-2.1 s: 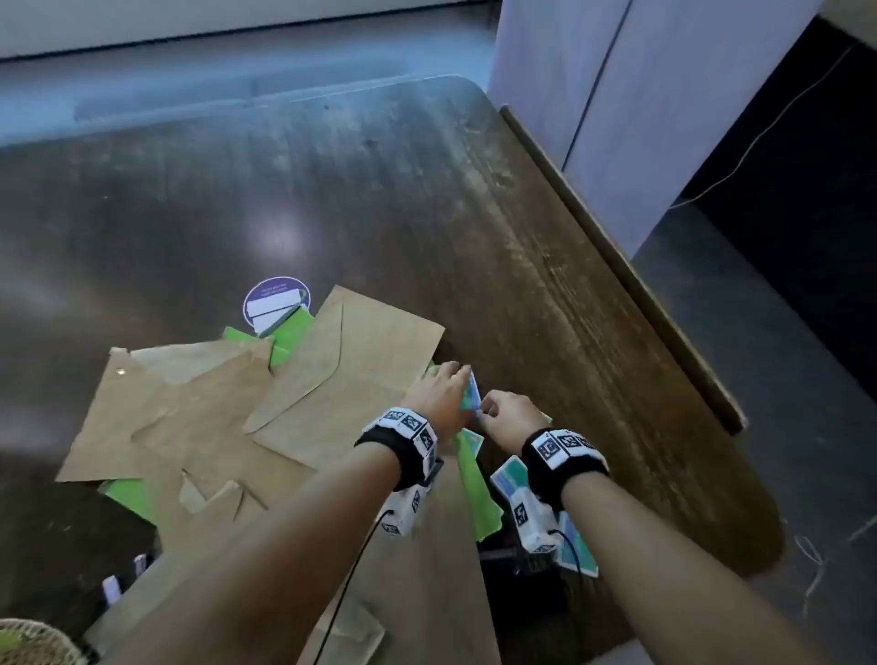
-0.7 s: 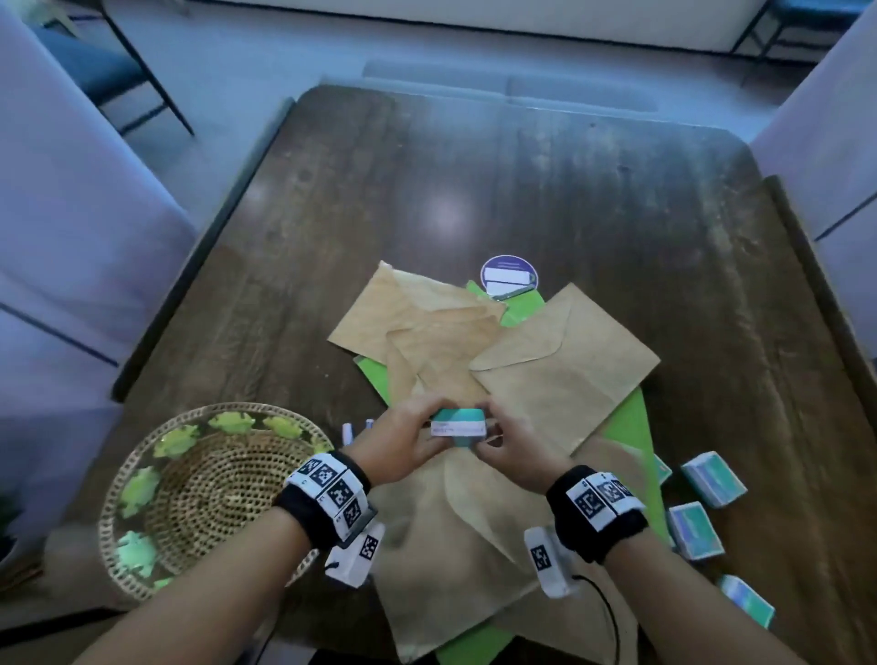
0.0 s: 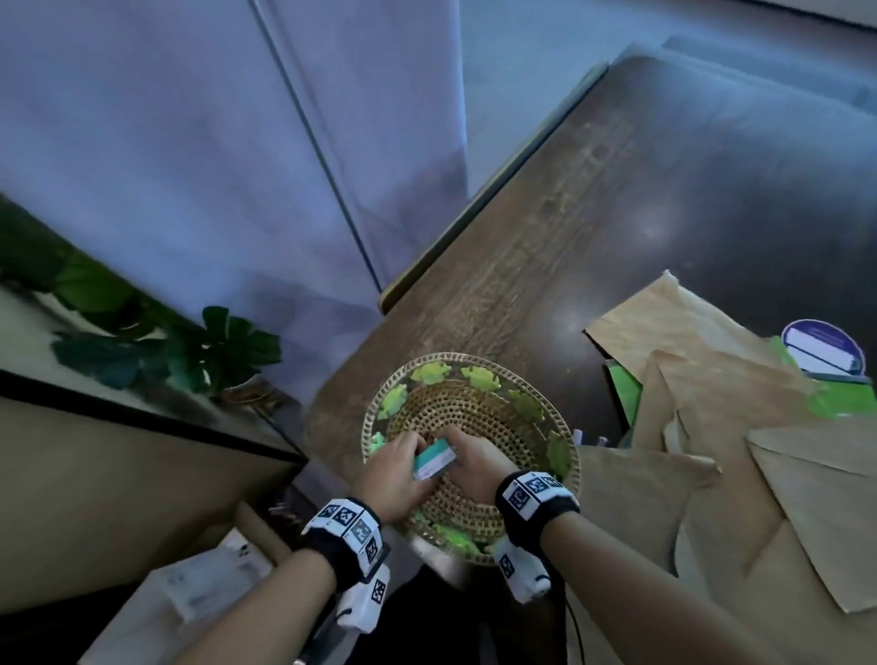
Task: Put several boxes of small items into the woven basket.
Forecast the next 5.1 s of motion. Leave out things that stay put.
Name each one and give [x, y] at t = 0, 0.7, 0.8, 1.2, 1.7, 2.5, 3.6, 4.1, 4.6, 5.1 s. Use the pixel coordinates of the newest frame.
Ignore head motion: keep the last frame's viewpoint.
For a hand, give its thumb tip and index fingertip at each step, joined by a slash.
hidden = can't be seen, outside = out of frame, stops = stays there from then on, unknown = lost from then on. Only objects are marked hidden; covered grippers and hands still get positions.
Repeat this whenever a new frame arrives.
small teal and white box: outside outside outside outside outside outside [700, 510] [457, 477] [439, 471] [443, 471]
left hand: [439, 469]/[422, 458] [432, 473]/[411, 461] [432, 475]/[411, 465] [449, 478]/[428, 438] [858, 622]/[839, 604] outside [644, 518]/[641, 483] [460, 496]/[435, 475] [451, 495]/[414, 439] [448, 492]/[424, 429]
right hand: [454, 459]/[438, 432] [447, 467]/[430, 423] [449, 470]/[430, 421] [476, 473]/[472, 435] outside outside [664, 496]/[658, 467] [475, 469]/[459, 451] [453, 470]/[448, 431] [456, 473]/[444, 438]

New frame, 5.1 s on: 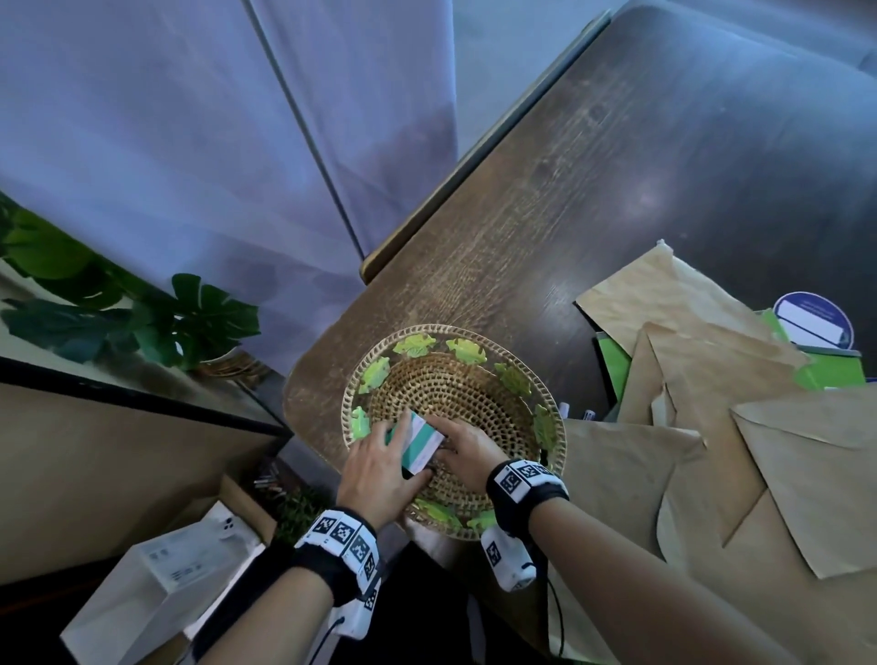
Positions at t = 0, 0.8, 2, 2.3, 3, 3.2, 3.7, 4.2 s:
small teal and white box: outside outside outside outside [524, 474] [466, 460] [457, 458] [444, 474]
left hand: [430, 468]/[405, 404] [593, 505]/[595, 468] outside outside [520, 492]/[537, 464] [460, 471]/[472, 451] [445, 464]/[453, 444] [431, 485]/[446, 459]
right hand: [438, 449]/[426, 413] [589, 485]/[574, 472] outside outside [537, 506]/[544, 475] [473, 485]/[486, 468] [466, 480]/[475, 462] [446, 505]/[461, 476]

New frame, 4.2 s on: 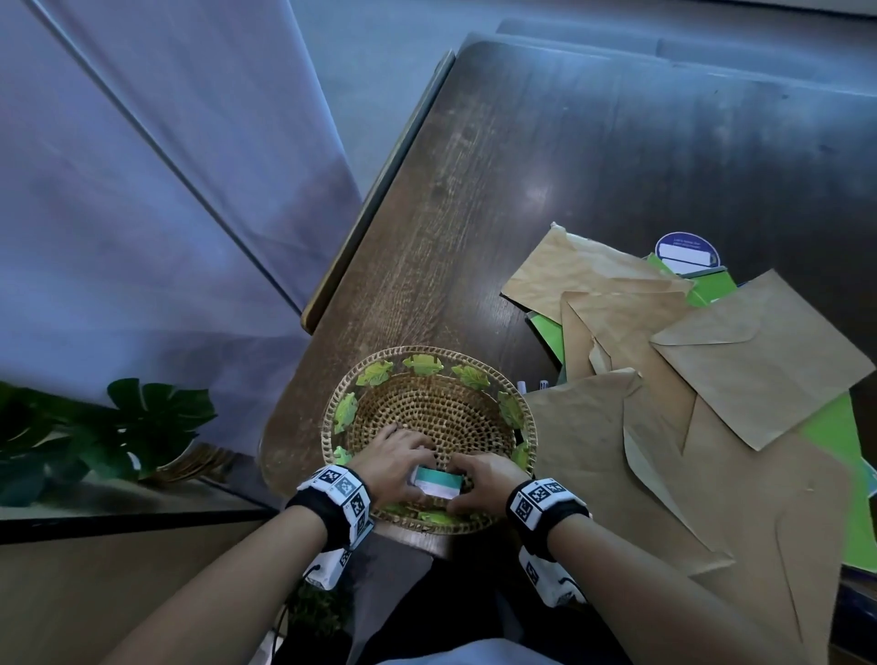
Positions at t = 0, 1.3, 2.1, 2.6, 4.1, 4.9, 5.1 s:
small teal and white box: hidden outside outside [704, 448] [443, 462] [422, 460] [422, 460]
left hand: [427, 492]/[434, 464] outside outside [716, 460]/[712, 434] [420, 480]/[441, 436] [767, 514]/[762, 489] [857, 533]/[852, 513]
right hand: [447, 505]/[453, 475] outside outside [728, 469]/[723, 446] [445, 502]/[451, 435] [835, 477]/[834, 476] outside

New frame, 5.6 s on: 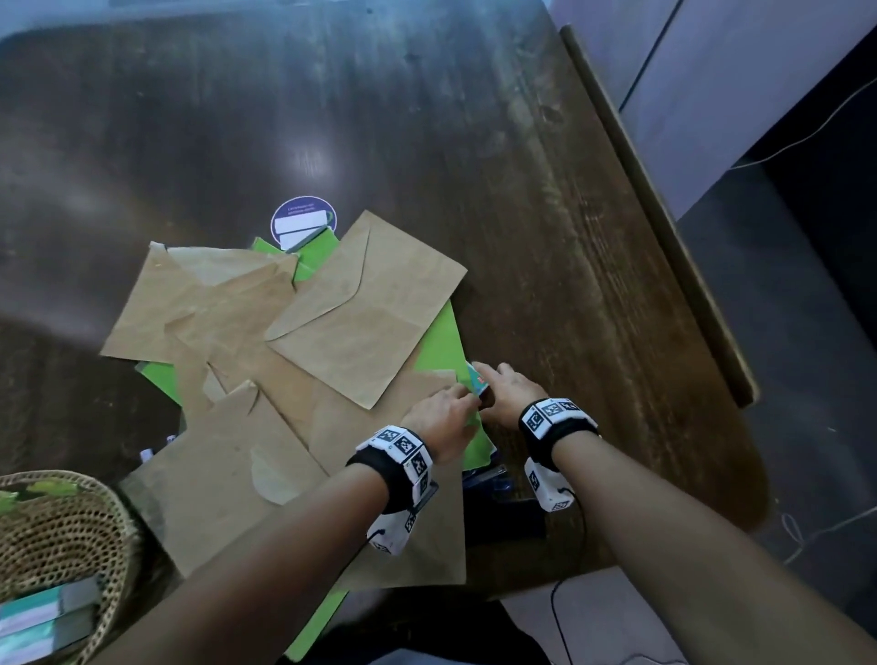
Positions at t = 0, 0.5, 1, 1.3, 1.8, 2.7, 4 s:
small teal and white box: [477, 381] [495, 390] [517, 392] [503, 386] [246, 528] outside outside
left hand: [475, 423]/[478, 402] [489, 385]/[470, 365] [506, 396]/[502, 368] [501, 402]/[492, 372] [250, 557]/[243, 499] outside [264, 512]/[272, 502]
right hand: [482, 413]/[473, 365] [504, 400]/[499, 394] [510, 412]/[521, 377] [507, 407]/[507, 371] [260, 550]/[257, 501] outside [299, 445]/[290, 446]

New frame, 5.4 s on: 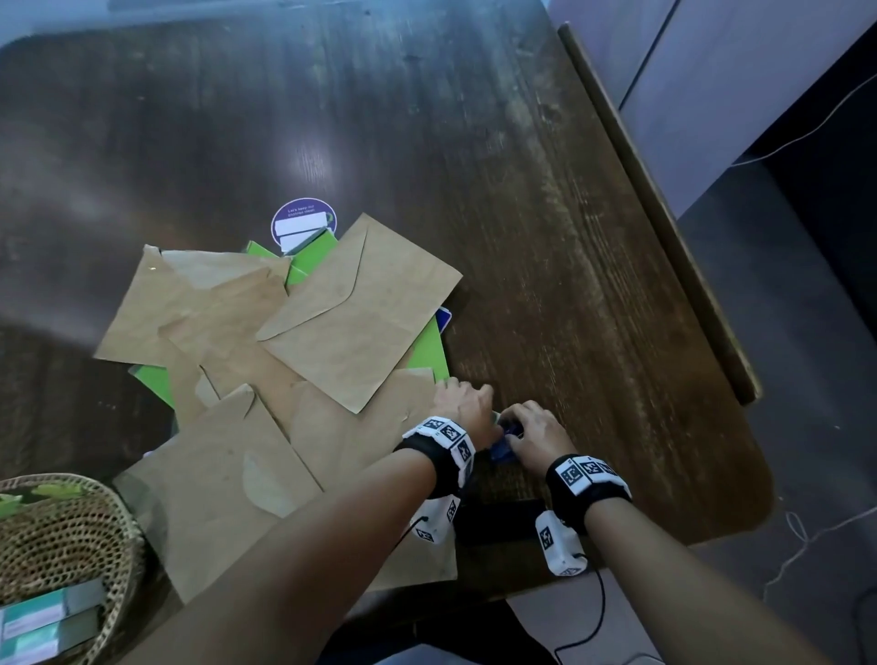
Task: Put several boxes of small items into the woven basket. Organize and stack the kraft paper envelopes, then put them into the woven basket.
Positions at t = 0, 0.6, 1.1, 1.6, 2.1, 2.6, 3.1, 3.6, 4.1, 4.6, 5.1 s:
small teal and white box: [499, 424] [398, 404] [46, 592] outside outside outside outside outside outside outside outside
left hand: [502, 422]/[480, 403] [415, 429]/[403, 375] [113, 590]/[92, 556] outside outside outside outside outside outside outside/[5, 569] [121, 573]/[135, 545]
right hand: [507, 435]/[502, 419] [405, 432]/[411, 382] [102, 603]/[80, 548] [11, 636]/outside outside/[2, 605] outside/[3, 616] outside/[7, 614] outside/[15, 607] outside/[24, 603] [18, 641]/[47, 559] [160, 521]/[177, 509]

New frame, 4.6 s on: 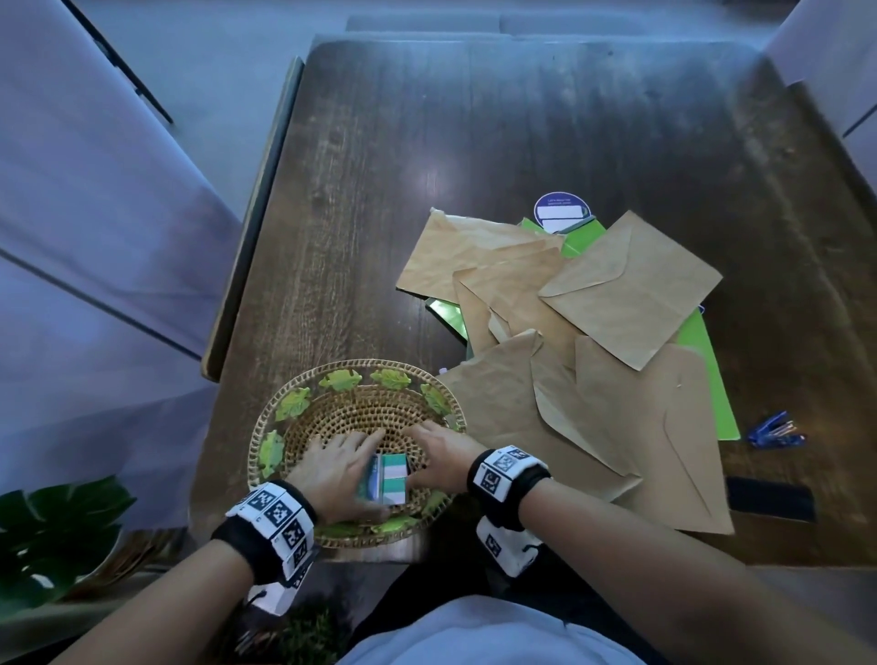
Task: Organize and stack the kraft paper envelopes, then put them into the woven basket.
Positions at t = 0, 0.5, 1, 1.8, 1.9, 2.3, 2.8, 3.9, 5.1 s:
large kraft paper envelope: [528, 428] [528, 428] [536, 437] [593, 368] [596, 370] [585, 366] [597, 357] [472, 337] [466, 325]
left hand: [396, 506]/[384, 422] [510, 438]/[505, 423] [549, 438]/[529, 423] [543, 367]/[536, 363] [545, 368]/[542, 355] [533, 361]/[533, 347] [536, 347]/[534, 335] [435, 333]/[402, 314] [583, 284]/[563, 269]
right hand: [402, 477]/[404, 424] [519, 410]/[518, 407] [577, 414]/[590, 397] [652, 378]/[631, 353] [654, 386]/[631, 365] [643, 381]/[624, 364] [648, 368]/[636, 357] [552, 338]/[550, 330] [692, 306]/[684, 301]

